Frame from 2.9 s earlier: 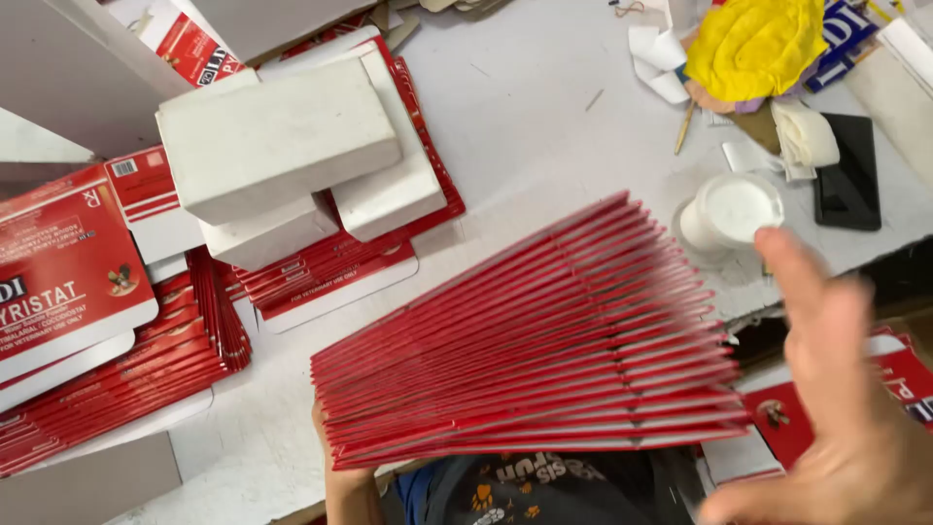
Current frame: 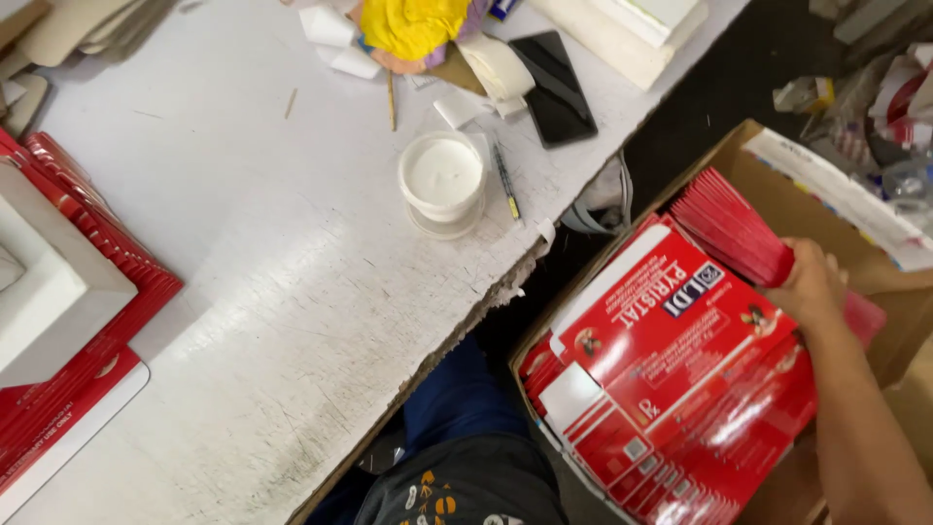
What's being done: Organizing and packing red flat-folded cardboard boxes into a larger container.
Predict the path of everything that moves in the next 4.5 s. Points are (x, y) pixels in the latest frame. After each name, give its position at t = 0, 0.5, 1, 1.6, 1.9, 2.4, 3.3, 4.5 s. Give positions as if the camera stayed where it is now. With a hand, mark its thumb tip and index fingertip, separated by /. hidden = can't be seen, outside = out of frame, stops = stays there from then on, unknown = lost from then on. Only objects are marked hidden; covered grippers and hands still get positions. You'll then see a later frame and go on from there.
bundle of red flat-folded boxes: (758, 245) (729, 242) (518, 333) hidden hidden hidden hidden hidden
right hand: (756, 290)/(786, 245) (759, 282)/(827, 214) unknown

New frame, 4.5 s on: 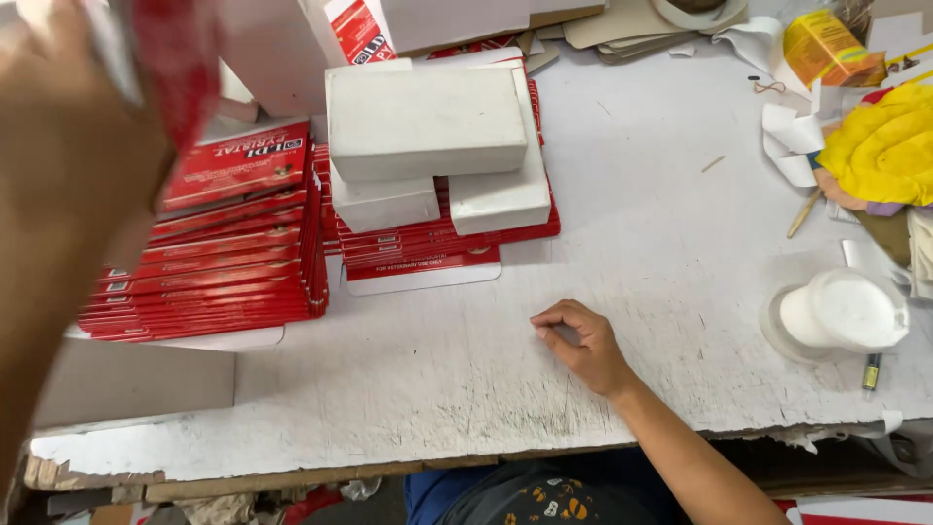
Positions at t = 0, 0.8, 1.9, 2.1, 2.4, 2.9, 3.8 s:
bundle of red flat-folded boxes: hidden (454, 341) (569, 412) (577, 382) (581, 416) (571, 415) (586, 415)
right hand: (542, 331)/(536, 324) (556, 316)/(570, 274) (731, 495)/(775, 306) (734, 468)/(783, 302) (723, 470)/(786, 291) (726, 494)/(757, 308) (721, 492)/(755, 319)

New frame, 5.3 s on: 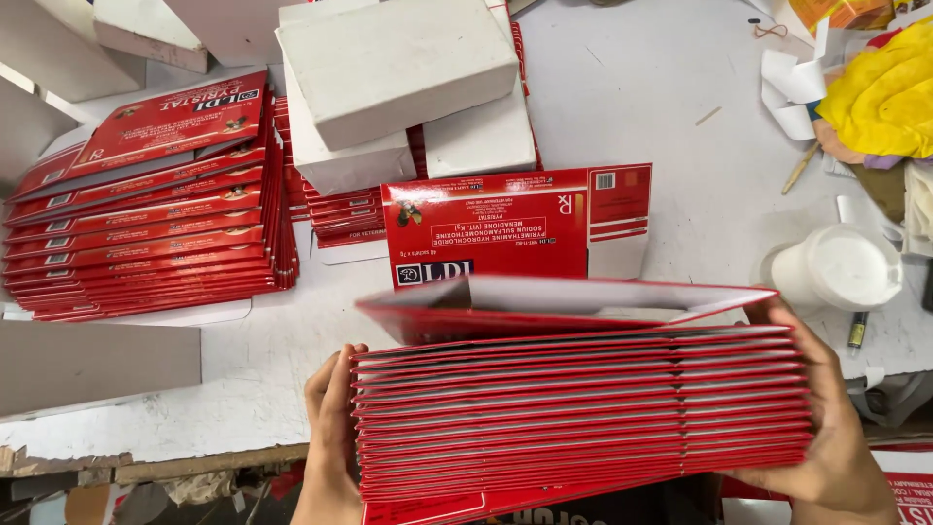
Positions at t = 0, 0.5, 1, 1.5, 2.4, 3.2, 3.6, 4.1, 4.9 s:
bundle of red flat-folded boxes: (580, 408) (578, 417) (577, 419) (578, 420) (580, 416) (585, 418) (578, 412) (559, 384) (547, 349)
left hand: (372, 398)/(360, 358) (419, 476)/(349, 363) (387, 434)/(355, 373) (381, 406)/(355, 377) (395, 441)/(364, 408) (370, 452)/(351, 416) (344, 420)/(353, 403) (354, 427)/(348, 409) (435, 468)/(347, 411)
right hand: (725, 474)/(776, 313) (714, 480)/(786, 311) (708, 483)/(760, 338) (702, 470)/(780, 348) (699, 455)/(787, 343) (700, 464)/(792, 351) (690, 462)/(780, 348) (679, 452)/(779, 349) (684, 433)/(776, 357)

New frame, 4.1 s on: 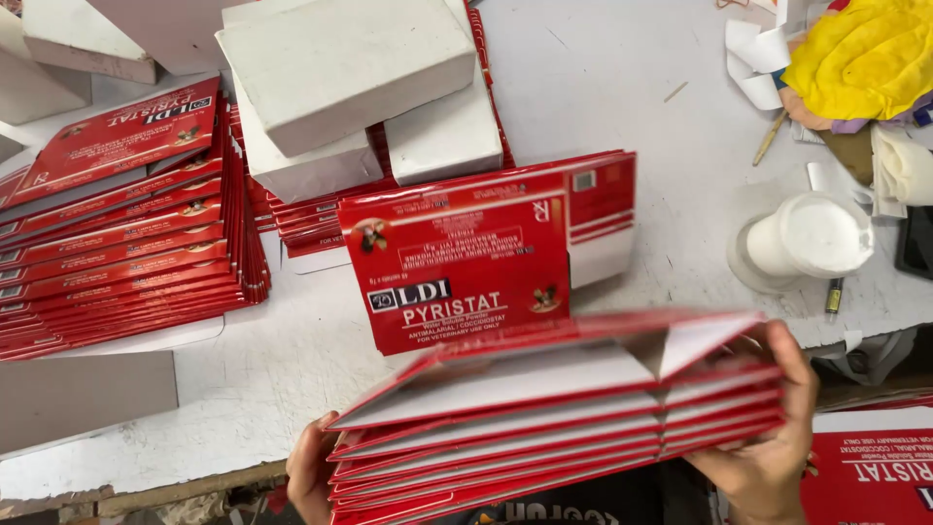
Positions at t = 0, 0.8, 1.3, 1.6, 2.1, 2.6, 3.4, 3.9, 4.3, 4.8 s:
bundle of red flat-folded boxes: (547, 379) (528, 350) (513, 331) (495, 313) (481, 288) (571, 330) (645, 362) (876, 462) outside outside
left hand: (346, 437)/(338, 419) (423, 479)/(328, 429) (398, 497)/(325, 427) (448, 469)/(282, 370) (407, 275)/(375, 245) (321, 313)/(331, 246) (486, 391)/(460, 333) (690, 452)/(683, 375) outside outside/(861, 501)
right hand: (666, 444)/(761, 331) (670, 426)/(757, 342) (670, 461)/(753, 326) (642, 401)/(722, 276) (589, 238)/(602, 189) (648, 295)/(656, 193) (876, 487)/(871, 386) unknown

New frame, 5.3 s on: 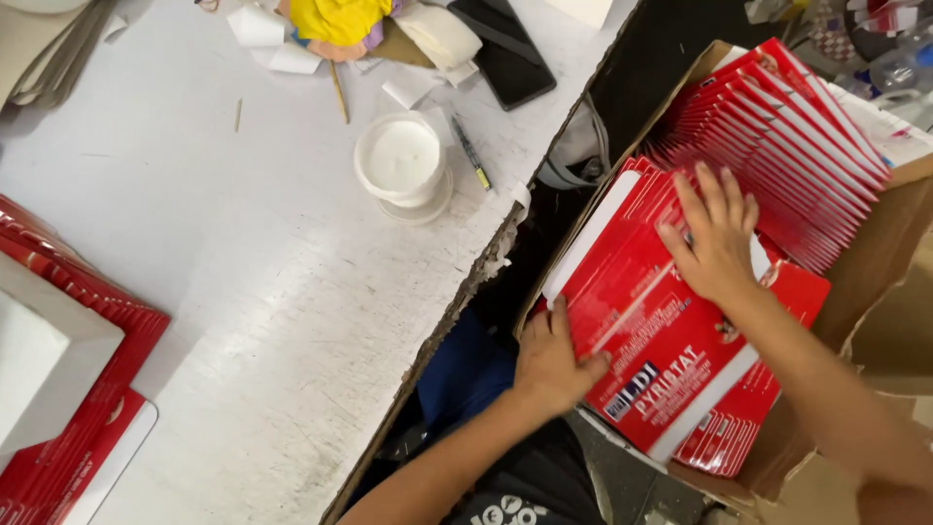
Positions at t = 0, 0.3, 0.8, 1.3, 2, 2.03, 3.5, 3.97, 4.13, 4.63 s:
bundle of red flat-folded boxes: (671, 314) (694, 327) (695, 338) (684, 339) outside stops
left hand: (609, 358)/(559, 298) (667, 405)/(645, 323) (647, 441)/(673, 375) (658, 475)/(686, 408) outside outside outside outside outside outside/(161, 521)
right hand: (659, 229)/(681, 178) (742, 271)/(775, 219) (743, 290)/(794, 259) (809, 260)/(837, 233) (303, 351)/(283, 341) (286, 357)/(268, 351) outside outside outside (213, 392)/(165, 301)

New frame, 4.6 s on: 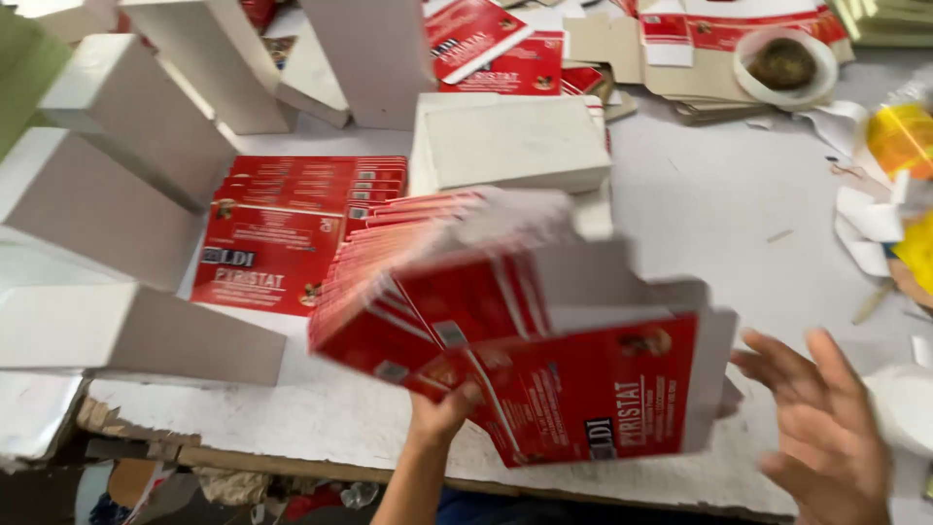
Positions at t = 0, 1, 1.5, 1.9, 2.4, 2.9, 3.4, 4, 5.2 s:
bundle of red flat-folded boxes: (510, 328) (704, 407) (645, 389) (634, 389) (625, 395) (614, 397) (607, 431) (613, 440) (603, 411)
left hand: (478, 399)/(487, 373) (595, 414)/(616, 308) (579, 417)/(612, 324) (502, 425)/(532, 294) (458, 449)/(454, 312) (473, 468)/(418, 300) (459, 481)/(424, 341) (458, 500)/(412, 322) (467, 495)/(404, 323)

